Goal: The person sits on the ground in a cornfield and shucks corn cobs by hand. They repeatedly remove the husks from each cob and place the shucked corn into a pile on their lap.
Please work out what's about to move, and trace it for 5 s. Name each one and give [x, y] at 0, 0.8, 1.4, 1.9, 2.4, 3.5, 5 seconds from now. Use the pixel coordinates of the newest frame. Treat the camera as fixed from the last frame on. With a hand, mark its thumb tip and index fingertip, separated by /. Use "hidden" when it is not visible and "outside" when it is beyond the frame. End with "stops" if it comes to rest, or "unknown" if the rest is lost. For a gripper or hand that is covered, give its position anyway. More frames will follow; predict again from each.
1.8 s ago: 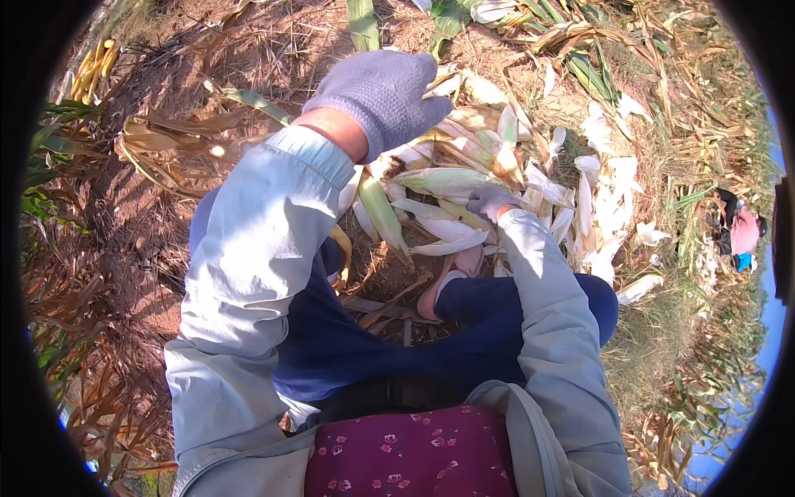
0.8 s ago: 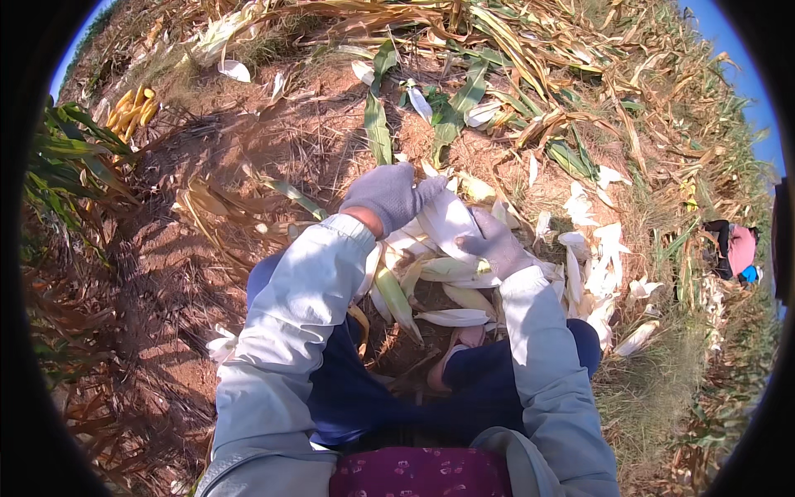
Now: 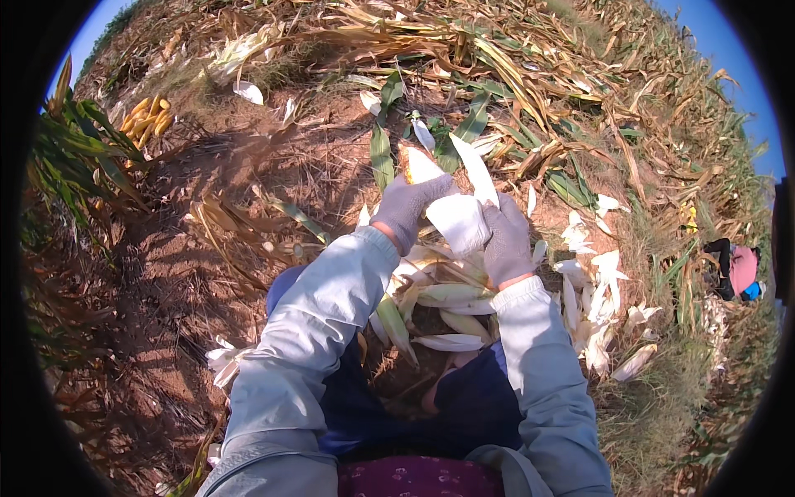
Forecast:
ear of corn with white husk: [431, 186] [450, 197] [423, 211] [463, 203] [473, 203] [430, 200] [464, 213]
bunch of white outer husks: [473, 186] [541, 184] [551, 197] hidden hidden hidden hidden
left hand: [447, 182]/[446, 179] [429, 165]/[440, 173] [427, 169]/[426, 173] [473, 228]/[469, 186] [475, 229]/[476, 184] [438, 183]/[422, 168] [478, 238]/[474, 201]
right hand: [488, 205]/[480, 195] [520, 195]/[497, 187] [541, 211]/[532, 211] [513, 209]/[505, 205] [495, 201]/[491, 197] [556, 204]/[557, 197] [482, 210]/[483, 201]

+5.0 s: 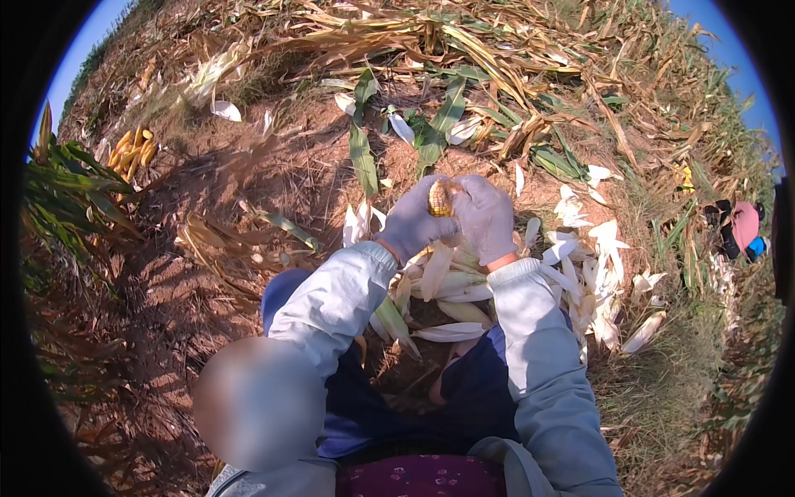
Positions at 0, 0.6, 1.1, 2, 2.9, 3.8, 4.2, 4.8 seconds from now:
ear of corn with white husk: [440, 199] [427, 184] [423, 166] [465, 195] [455, 229] hidden hidden hidden
bunch of white inner husks: hidden [510, 186] [494, 154] [550, 163] [598, 240] hidden hidden hidden
left hand: [457, 222]/[449, 186] [413, 167]/[412, 171] [406, 171]/[406, 164] [451, 222]/[440, 189] [462, 247]/[458, 253] [102, 128]/[115, 132] [288, 145]/[298, 146] [328, 146]/[342, 147]
right hand: [457, 194]/[458, 185] [558, 174]/[555, 175] [500, 181]/[488, 190] [534, 164]/[525, 163] [612, 236]/[603, 238] [551, 205]/[552, 208] [469, 274]/[472, 270] [406, 360]/[408, 351]

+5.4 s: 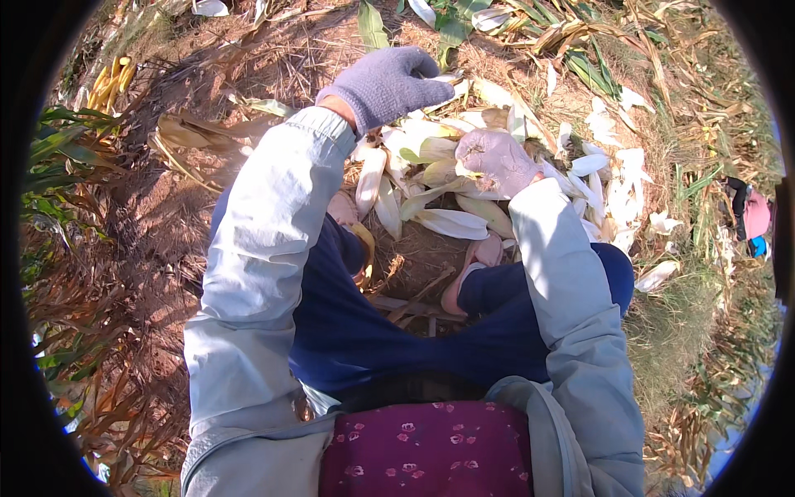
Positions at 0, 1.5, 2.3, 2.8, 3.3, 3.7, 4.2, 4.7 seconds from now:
ear of corn with pale green husk: [457, 168] [421, 83] [447, 123] [450, 107] [479, 130] [459, 104] [472, 120] [509, 111]
white husk leaf: [452, 224] [440, 205] [518, 114] hidden hidden hidden hidden hidden
left hand: [446, 96]/[430, 75] [453, 80]/[414, 63] [490, 107]/[488, 93] [488, 89]/[474, 87] [506, 129]/[499, 110] [488, 92]/[477, 87] [509, 113]/[487, 92] [522, 80]/[507, 80]
right hand: [465, 164]/[460, 156] [452, 214]/[456, 202] [533, 116]/[530, 92] [676, 161]/[679, 157] [512, 87]/[509, 90] [617, 90]/[619, 92] [550, 88]/[545, 84] [528, 85]/[528, 87]

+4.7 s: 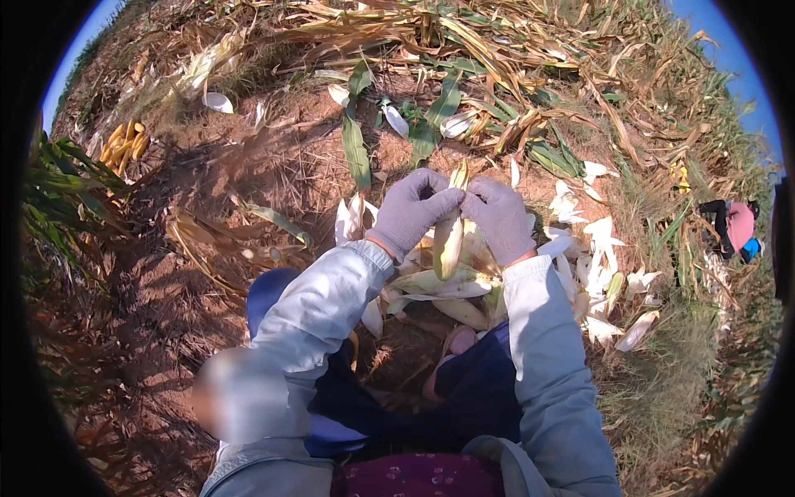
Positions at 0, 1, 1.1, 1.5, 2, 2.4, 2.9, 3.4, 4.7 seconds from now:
ear of corn with pale green husk: [451, 224] [454, 248] [456, 248] [468, 226] [475, 227] [472, 218] [422, 224] [455, 219] [443, 196]
left hand: [459, 196]/[449, 197] [459, 196]/[447, 204] [459, 196]/[447, 206] [459, 188]/[448, 200] [466, 186]/[454, 201] [427, 169]/[423, 187] [404, 172]/[396, 162] [422, 155]/[413, 166] [414, 154]/[417, 172]
right hand: [466, 198]/[469, 198] [458, 204]/[468, 210] [458, 202]/[467, 210] [477, 193]/[481, 197] [501, 188]/[507, 194] [553, 221]/[555, 224] [526, 211]/[541, 188] [448, 251]/[464, 211] [448, 212]/[456, 184]

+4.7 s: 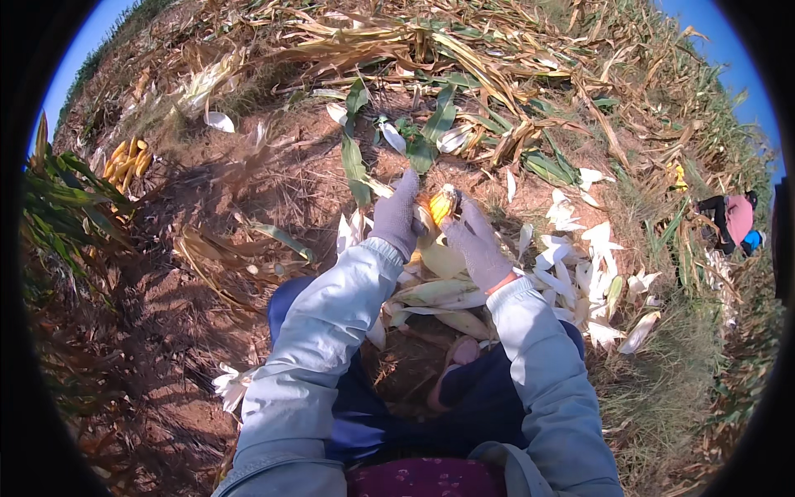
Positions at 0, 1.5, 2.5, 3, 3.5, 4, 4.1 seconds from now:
ear of corn with pale green husk: [439, 209] [433, 215] [459, 262] [469, 259] [435, 252] [447, 252] [449, 252]
long cream husk leaf: hidden [435, 138] [548, 158] [492, 182] [656, 230] hidden hidden
left hand: [410, 170]/[414, 187] [427, 197]/[437, 198] [473, 236]/[493, 253] [470, 276]/[474, 248] [439, 274]/[434, 242] [450, 270]/[435, 244] [451, 270]/[436, 244]
right hand: [444, 224]/[451, 198] [480, 228]/[488, 206] [519, 192]/[515, 196] [511, 219]/[500, 228] [646, 234]/[632, 226] [471, 231]/[474, 218] [472, 229]/[475, 219]

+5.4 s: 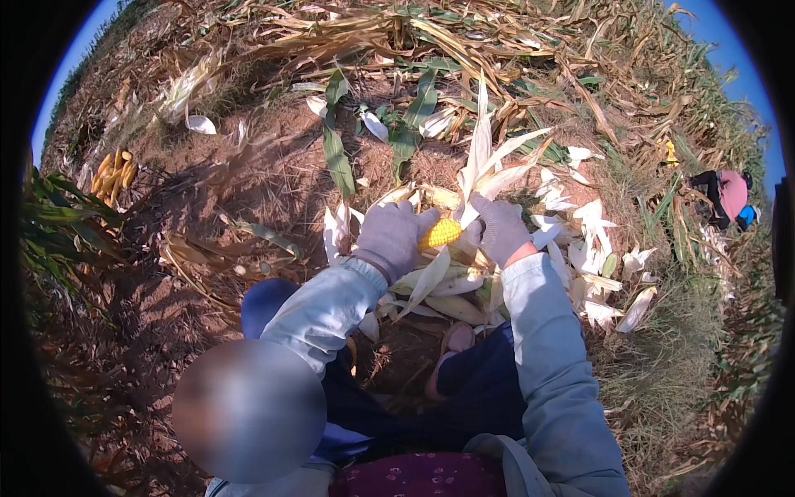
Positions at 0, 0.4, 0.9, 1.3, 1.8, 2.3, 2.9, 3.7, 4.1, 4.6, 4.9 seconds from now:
ear of corn with pale green husk: [439, 234] [436, 246] [413, 229] [414, 220] [414, 218] [398, 266] hidden hidden hidden hidden hidden
bunch of cream husks: [491, 168] [510, 153] [649, 211] [634, 263] stops
left hand: [433, 252]/[431, 216] [460, 251]/[452, 240] [411, 194]/[429, 204] [421, 201]/[429, 202] [425, 203]/[432, 199] [412, 258]/[411, 260] [126, 205]/[139, 195] [293, 183]/[302, 185] [300, 181]/[307, 196] [402, 271]/[395, 262] [402, 337]/[394, 326]
right hand: [472, 201]/[464, 207] [479, 185]/[476, 191] [626, 185]/[603, 174] [454, 218]/[448, 213] [425, 243]/[437, 255] [569, 166]/[561, 169] [588, 178]/[584, 187] [517, 312]/[520, 308] [533, 327]/[541, 329] [565, 353]/[565, 348] [575, 356]/[574, 346]

